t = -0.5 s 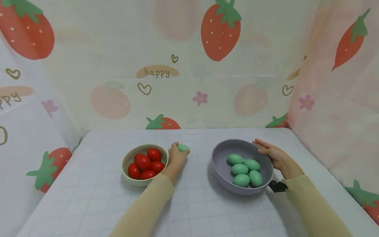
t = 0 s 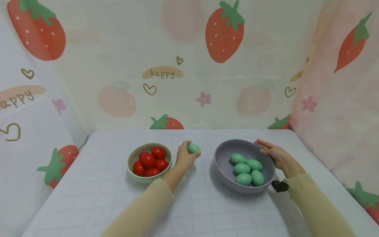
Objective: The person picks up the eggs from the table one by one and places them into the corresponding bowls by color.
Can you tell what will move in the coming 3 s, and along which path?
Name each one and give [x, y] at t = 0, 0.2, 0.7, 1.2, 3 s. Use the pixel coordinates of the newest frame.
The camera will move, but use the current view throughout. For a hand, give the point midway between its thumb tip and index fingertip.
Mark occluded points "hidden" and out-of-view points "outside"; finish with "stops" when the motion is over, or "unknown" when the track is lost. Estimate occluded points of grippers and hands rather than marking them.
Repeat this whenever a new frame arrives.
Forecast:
mint green egg: [194, 149] [198, 150] [212, 153] [217, 154] hidden
left hand: [193, 145] [198, 146] [211, 150] [215, 150] unknown

